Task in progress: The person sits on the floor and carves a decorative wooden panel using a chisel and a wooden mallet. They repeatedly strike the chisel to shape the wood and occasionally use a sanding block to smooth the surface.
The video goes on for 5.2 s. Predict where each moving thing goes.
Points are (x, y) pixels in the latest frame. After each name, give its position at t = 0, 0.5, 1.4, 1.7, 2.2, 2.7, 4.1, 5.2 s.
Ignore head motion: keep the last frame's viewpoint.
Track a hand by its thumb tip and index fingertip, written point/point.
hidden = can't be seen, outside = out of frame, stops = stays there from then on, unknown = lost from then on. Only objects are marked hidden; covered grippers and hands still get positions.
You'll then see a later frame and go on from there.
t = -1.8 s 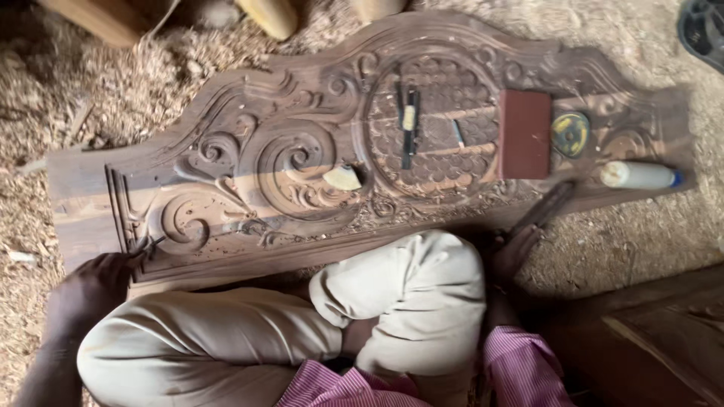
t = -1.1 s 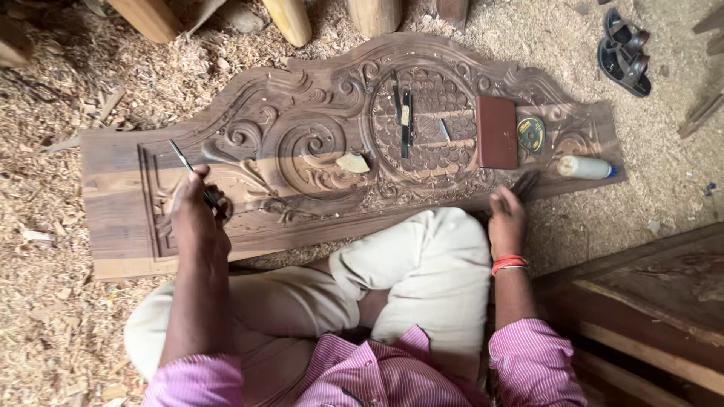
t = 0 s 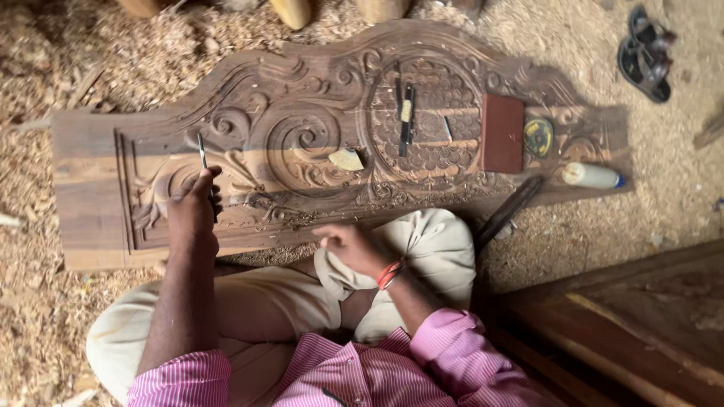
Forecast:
thin metal chisel: (206, 170) (230, 171) (239, 180) (242, 181) (241, 185) (294, 200) (376, 160) (382, 155)
dark wooden mallet stick: (508, 213) (508, 213) (508, 213) (508, 213) (508, 213) (505, 210) (475, 164) (450, 167)
left hand: (206, 172)/(218, 170) (229, 177)/(238, 176) (240, 179)/(249, 182) (242, 179)/(251, 183) (243, 183)/(249, 184) (297, 200)/(295, 195) (377, 149)/(371, 149) (379, 164)/(373, 158)
right hand: (319, 244)/(311, 233) (388, 194)/(365, 184) (396, 190)/(391, 185) (404, 208)/(390, 205) (443, 163)/(443, 157) (471, 238)/(484, 236) (459, 195)/(469, 180) (444, 196)/(461, 169)

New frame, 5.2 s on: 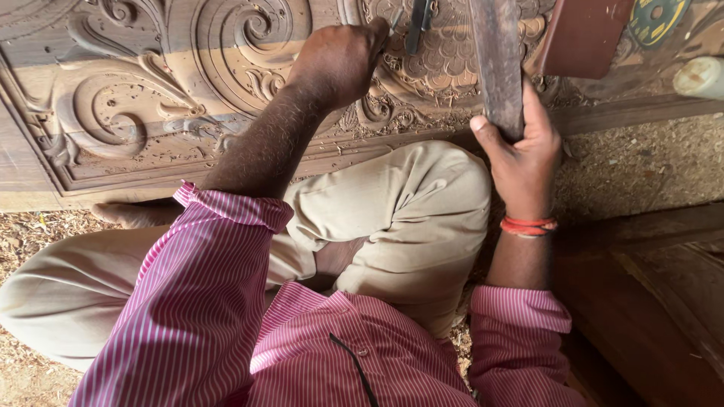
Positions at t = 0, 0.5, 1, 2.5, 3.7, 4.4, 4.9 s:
thin metal chisel: (387, 34) (389, 30) (387, 29) (384, 21) (368, 38) (348, 40) (346, 47)
dark wooden mallet stick: (498, 74) (504, 70) (495, 48) outside (413, 23) (406, 22) (392, 1)
left hand: (382, 51)/(372, 39) (371, 56)/(372, 29) (365, 54)/(374, 29) (364, 61)/(371, 30) (369, 64)/(362, 30) (364, 62)/(361, 46) (364, 69)/(356, 51)
right hand: (477, 117)/(514, 70) (478, 101)/(529, 50) (472, 73)/(519, 11) (467, 29)/outside (453, 55)/outside (458, 44)/outside (457, 44)/outside

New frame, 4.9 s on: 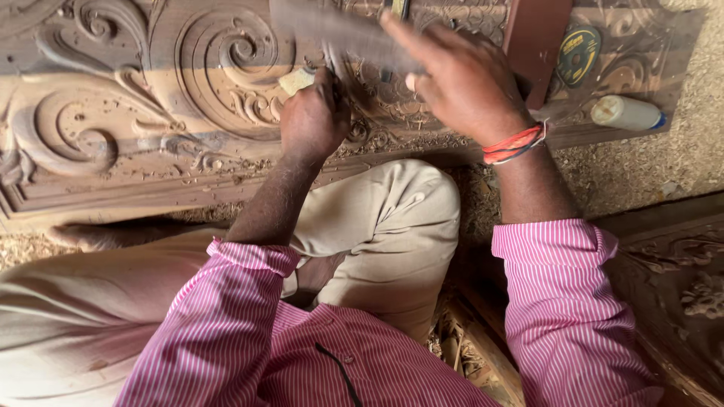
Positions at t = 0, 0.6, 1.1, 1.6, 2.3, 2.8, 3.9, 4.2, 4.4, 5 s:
thin metal chisel: (320, 81) (317, 102) (305, 140) (146, 191) (230, 147) (229, 121) (340, 43) (342, 30) (340, 25) (351, 15)
dark wooden mallet stick: (373, 43) (379, 71) (462, 40) (483, 207) (492, 197) (499, 190) (514, 167) (532, 80) (535, 61) (469, 33)
left hand: (337, 100)/(329, 85) (332, 112)/(322, 98) (316, 123)/(311, 116) (156, 174)/(136, 150) (237, 139)/(222, 99) (237, 110)/(228, 93) (351, 31)/(347, 22) (347, 31)/(337, 24) (338, 34)/(331, 28) (329, 30)/(332, 25)
right hand: (420, 77)/(393, 15) (411, 75)/(356, 47) (455, 111)/(485, 61) (475, 216)/(469, 199) (528, 219)/(534, 200) (512, 216)/(515, 199) (515, 169)/(520, 157) (526, 132)/(544, 124) (506, 85)/(522, 72) (440, 55)/(466, 11)

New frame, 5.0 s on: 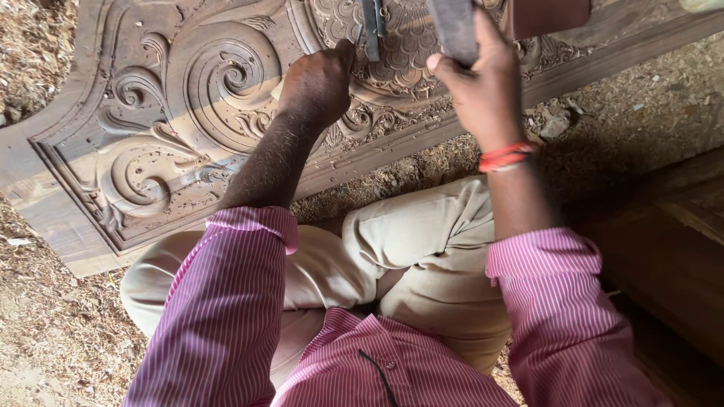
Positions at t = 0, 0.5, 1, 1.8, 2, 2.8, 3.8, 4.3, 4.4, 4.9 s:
thin metal chisel: (355, 45) (353, 45) (352, 44) (347, 46) (344, 46) (339, 54) (328, 71) (321, 83) (319, 79) (322, 98)
dark wooden mallet stick: (456, 32) (409, 39) (457, 19) (421, 20) (416, 18) (414, 15) (386, 19) (358, 51) (335, 24) (341, 63)
left hand: (338, 68)/(341, 61) (335, 78)/(344, 60) (342, 80)/(343, 67) (332, 86)/(339, 69) (337, 83)/(337, 69) (337, 76)/(336, 73) (341, 81)/(329, 87) (342, 83)/(326, 88) (344, 86)/(327, 91) (344, 92)/(326, 94)
right hand: (432, 65)/(444, 12) (430, 72)/(440, 5) (427, 48)/outside (428, 51)/(427, 1) (425, 56)/outside (407, 49)/outside (393, 58)/(370, 15) (394, 57)/(349, 13) (382, 52)/(343, 2) (369, 53)/(317, 22)

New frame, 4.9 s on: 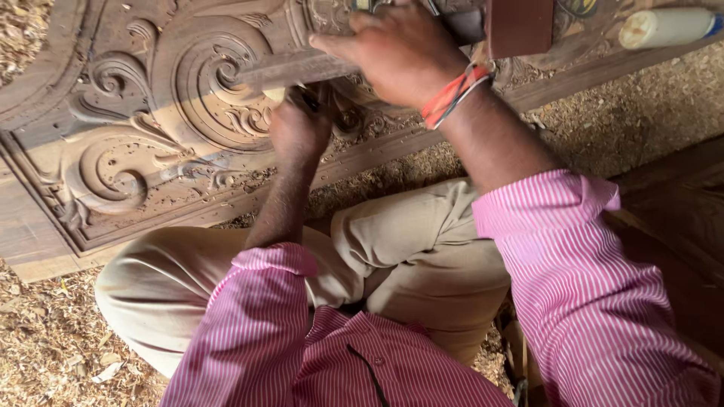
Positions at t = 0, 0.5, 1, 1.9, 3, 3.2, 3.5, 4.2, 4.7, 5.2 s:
thin metal chisel: (303, 97) (296, 102) (271, 133) (213, 206) (157, 328) (158, 329) (156, 306) (137, 228) (171, 226) (169, 241)
dark wooden mallet stick: (334, 61) (300, 55) (341, 79) (434, 70) (395, 59) (389, 58) (387, 78) (409, 41) (417, 40) (417, 40)
left hand: (326, 92)/(307, 93) (320, 106)/(308, 107) (320, 125)/(315, 126) (218, 196)/(213, 192) (148, 335)/(134, 303) (147, 335)/(134, 297) (145, 314)/(132, 279) (141, 231)/(130, 213) (156, 228)/(146, 211) (150, 241)/(146, 221)
right hand: (360, 53)/(312, 19) (345, 55)/(278, 33) (332, 89)/(290, 87) (413, 75)/(416, 69) (364, 67)/(367, 62) (359, 69)/(363, 64) (373, 106)/(374, 90) (389, 91)/(413, 53) (326, 214)/(297, 194) (269, 252)/(238, 229)

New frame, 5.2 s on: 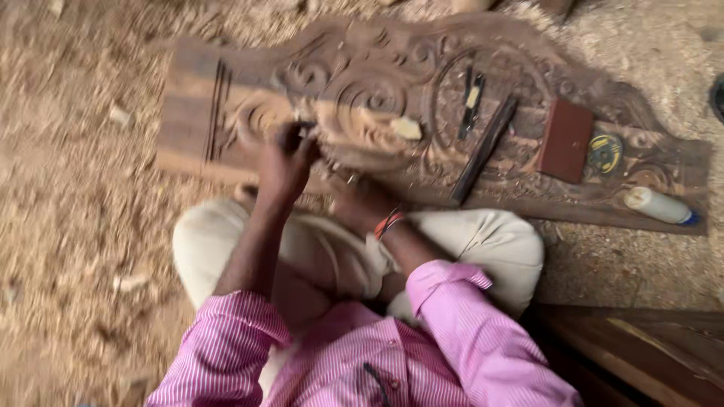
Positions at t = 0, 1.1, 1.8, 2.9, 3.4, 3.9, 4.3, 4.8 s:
thin metal chisel: (317, 141) (274, 119) (297, 139) (285, 111) (279, 96) (334, 134) (376, 111) (376, 111)
small pale-bristled brush: (407, 129) (295, 124) (407, 145) (304, 95) (287, 109) (403, 133) (352, 129) (323, 93)
left hand: (314, 131)/(312, 123) (274, 109)/(262, 112) (301, 120)/(286, 124) (281, 93)/(267, 108) (272, 78)/(259, 91) (325, 117)/(317, 131) (310, 95)/(282, 69) (313, 95)/(294, 66)
right hand: (335, 203)/(329, 175) (317, 143)/(303, 129) (425, 152)/(413, 149) (336, 115)/(320, 110) (312, 133)/(302, 127) (418, 143)/(412, 141) (362, 147)/(362, 137) (338, 118)/(342, 104)

